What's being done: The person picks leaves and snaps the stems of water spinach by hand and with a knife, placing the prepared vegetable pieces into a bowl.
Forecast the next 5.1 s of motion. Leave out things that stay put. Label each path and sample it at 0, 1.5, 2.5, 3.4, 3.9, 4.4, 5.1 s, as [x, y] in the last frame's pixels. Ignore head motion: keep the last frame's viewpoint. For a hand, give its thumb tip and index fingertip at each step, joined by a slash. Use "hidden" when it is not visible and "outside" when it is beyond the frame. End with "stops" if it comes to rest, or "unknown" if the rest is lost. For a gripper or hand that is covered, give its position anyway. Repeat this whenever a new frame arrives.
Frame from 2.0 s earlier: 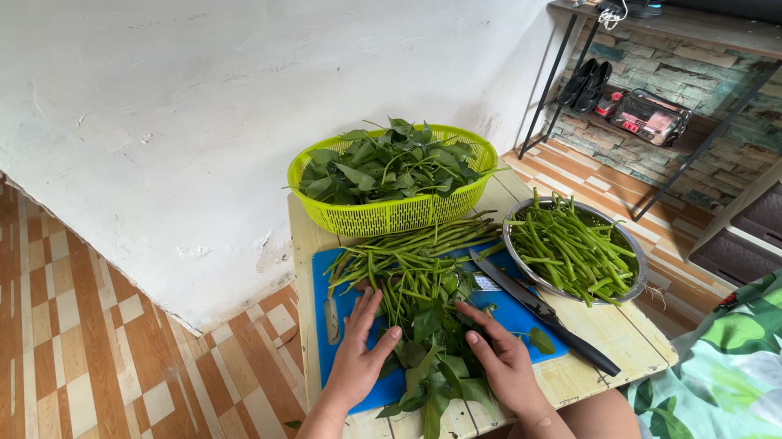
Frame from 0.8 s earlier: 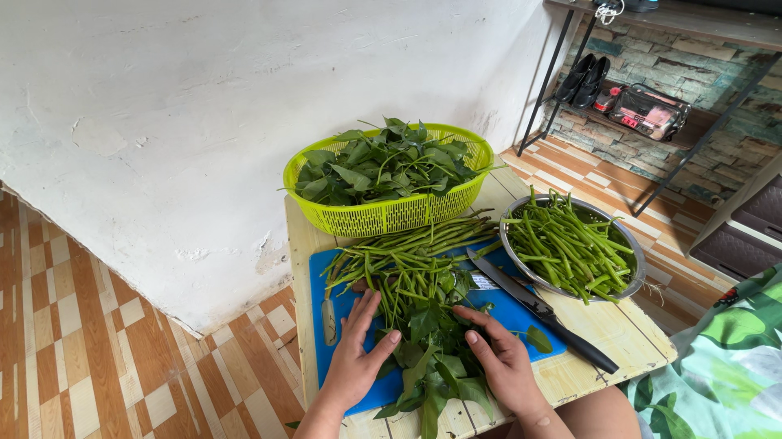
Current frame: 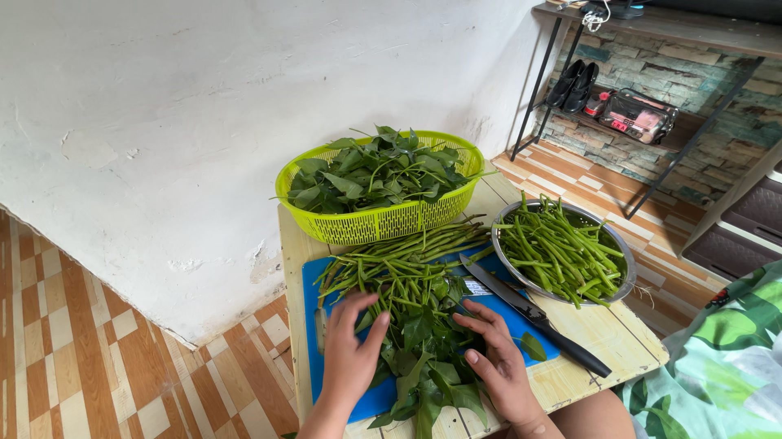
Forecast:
water spinach stem: hidden [402, 318] [354, 307] hidden hidden hidden hidden
water spinach stem: hidden hidden hidden hidden [365, 271] [402, 298] [385, 295]
left hand: [386, 313]/[374, 295] [405, 333]/[399, 330] [361, 327]/[365, 318] [378, 295]/[363, 286] [368, 274]/[370, 273] [405, 319]/[400, 312] [396, 317]/[394, 295]
right hand: [466, 356]/[457, 322] [418, 348]/[419, 338] [364, 183]/[355, 159] [561, 256]/[560, 245] [519, 276]/[515, 261] [417, 329]/[410, 322] [441, 338]/[434, 331]

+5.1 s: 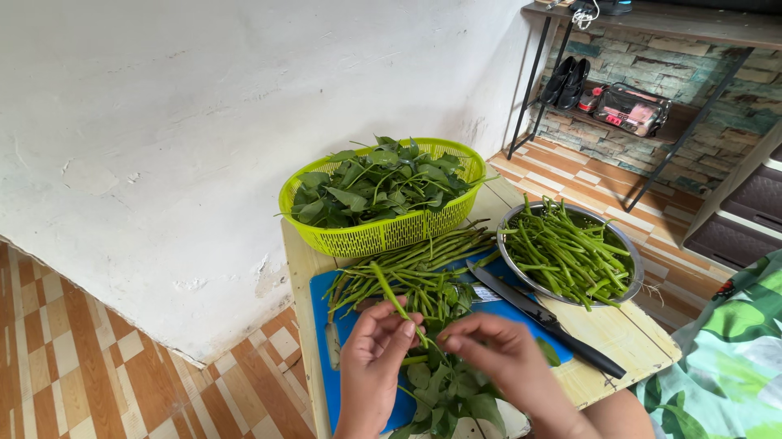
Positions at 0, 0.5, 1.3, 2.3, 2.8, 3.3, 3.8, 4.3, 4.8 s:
water spinach stem: [397, 305] [408, 313] [370, 324] hidden hidden hidden hidden hidden hidden
thick water spinach stem: hidden hidden [413, 361] [408, 357] [406, 354] [396, 330] [424, 360] [422, 380] [409, 382]
left hand: [409, 326]/[406, 305] [425, 343]/[413, 317] [386, 357]/[379, 327] [439, 347]/[429, 323] [394, 359]/[388, 350] [382, 326]/[392, 315] [416, 339]/[412, 334] [409, 344]/[411, 354] [402, 364]/[404, 366]
right hand: [456, 346]/[448, 339] [441, 356]/[441, 343] [386, 179]/[379, 168] [472, 303]/[470, 287] [555, 252]/[558, 243] [498, 288]/[493, 275] [433, 350]/[432, 337] [432, 330]/[418, 319] [456, 255]/[455, 243]

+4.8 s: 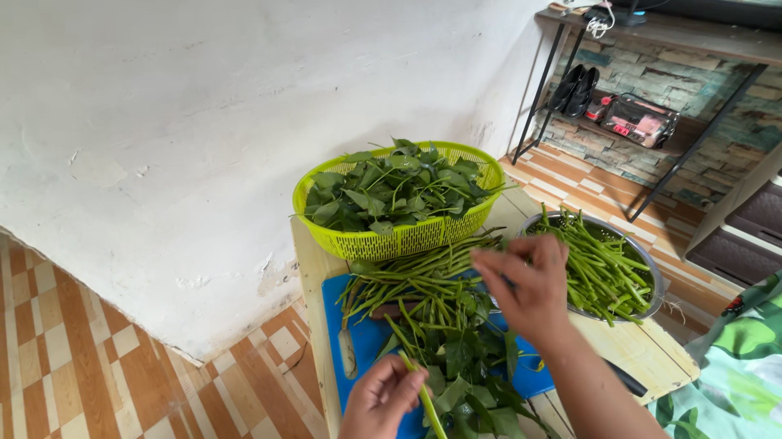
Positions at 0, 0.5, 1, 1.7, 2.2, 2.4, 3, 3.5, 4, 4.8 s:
thick water spinach stem: [424, 396] [382, 383] hidden hidden hidden hidden hidden hidden hidden hidden
water spinach stem: hidden hidden hidden hidden [408, 310] [423, 323] [436, 343] [451, 367] [450, 367] [344, 315]
left hand: [417, 377]/[418, 379] [374, 358]/[375, 354] [416, 343]/[406, 325] [402, 324]/[393, 319] [410, 318]/[402, 315] [421, 330]/[414, 325] [439, 354]/[437, 333] [451, 371]/[454, 350] [450, 376]/[452, 357] [341, 323]/[353, 320]
right hand: [479, 267]/[480, 256] [406, 225]/[401, 209] [509, 317]/[509, 299] [623, 259]/[622, 251] [482, 350]/[476, 330] [447, 364]/[447, 346] [461, 366]/[462, 354] [516, 322]/[519, 315] [460, 364]/[459, 350] [587, 244]/[592, 235]

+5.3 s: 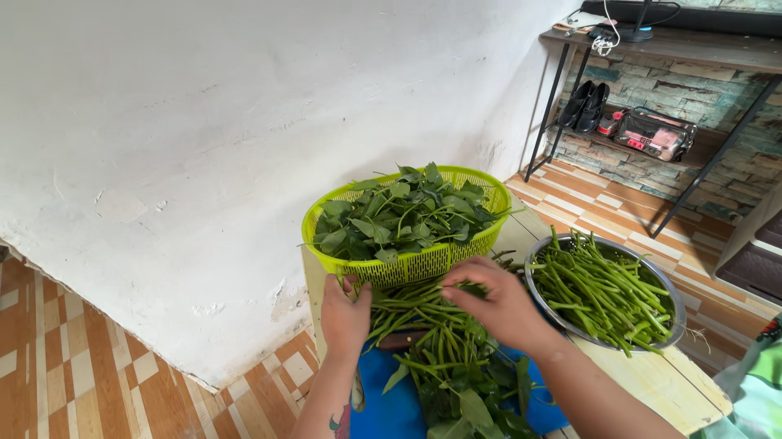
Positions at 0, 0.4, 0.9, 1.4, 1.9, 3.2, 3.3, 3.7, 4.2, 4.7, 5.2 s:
water spinach stem: [349, 287] [310, 201] hidden hidden hidden hidden hidden hidden hidden hidden hidden
water spinach stem: hidden hidden hidden hidden hidden [436, 375] [436, 376] [443, 380] [447, 388] [460, 398] [453, 377]
left hand: [366, 284]/[347, 290] [342, 197]/[327, 213] [344, 197]/[321, 196] [442, 339]/[427, 305] [414, 363]/[417, 352] [433, 382]/[430, 356] [436, 386]/[433, 357] [443, 402]/[445, 364] [452, 403]/[450, 372] [469, 421]/[463, 381] [457, 404]/[442, 395]
right hand: [448, 294]/[446, 287] [411, 212]/[411, 207] [418, 220]/[413, 199] [540, 294]/[537, 283] [618, 284]/[624, 276] [457, 425]/[456, 404] [461, 414]/[458, 400] [462, 421]/[464, 408] [469, 412]/[464, 400] [491, 396]/[483, 385] [469, 405]/[465, 395]

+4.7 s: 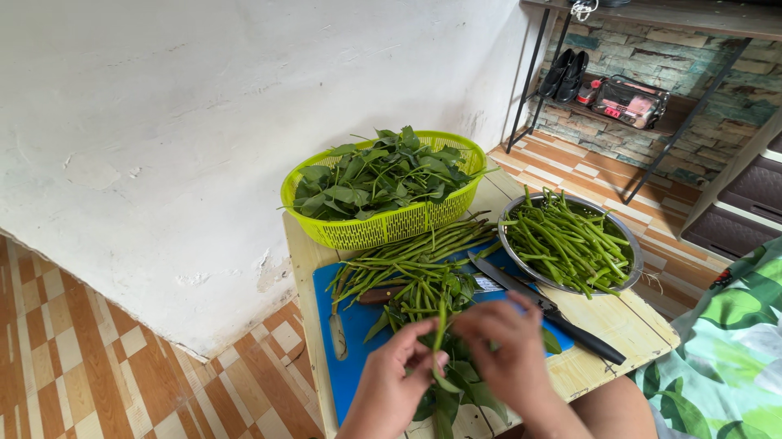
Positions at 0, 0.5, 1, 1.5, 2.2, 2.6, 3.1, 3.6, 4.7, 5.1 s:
water spinach stem: [439, 339] [432, 320] [437, 333] [392, 314] [478, 278] hidden hidden hidden hidden hidden
water spinach stem: hidden hidden hidden hidden hidden hidden [422, 262] [428, 290] [408, 300] [412, 307]
left hand: [447, 358]/[441, 325] [435, 343]/[422, 335] [440, 359]/[429, 362] [396, 339]/[395, 337] [458, 322]/[450, 312] [454, 296]/[439, 296] [427, 271]/[421, 274] [429, 308]/[426, 309] [422, 316]/[419, 315] [421, 318]/[422, 322]
right hand: [467, 335]/[459, 325] [447, 344]/[444, 337] [453, 340]/[452, 328] [419, 136]/[418, 124] [486, 289]/[480, 285] [602, 215]/[604, 210] [548, 234]/[541, 223] [442, 293]/[436, 287] [438, 324]/[440, 313] [439, 317]/[437, 302]

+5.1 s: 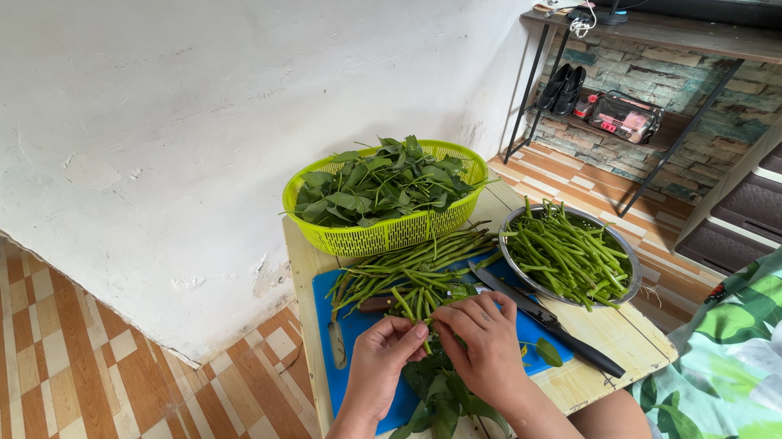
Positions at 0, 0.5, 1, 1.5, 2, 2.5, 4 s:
water spinach stem: [412, 317] [402, 316] [391, 335] [400, 321] [434, 332] [436, 327] hidden
left hand: [420, 328]/[421, 332] [408, 326]/[411, 330] [395, 347]/[400, 343] [411, 336]/[396, 307] [455, 355]/[429, 295] [443, 338]/[430, 315] [423, 309]/[427, 297]
right hand: [439, 328]/[437, 313] [432, 316]/[419, 302] [421, 153]/[414, 145] [413, 257]/[406, 247] [454, 345]/[456, 345] [469, 343]/[454, 318] [515, 305]/[503, 296]

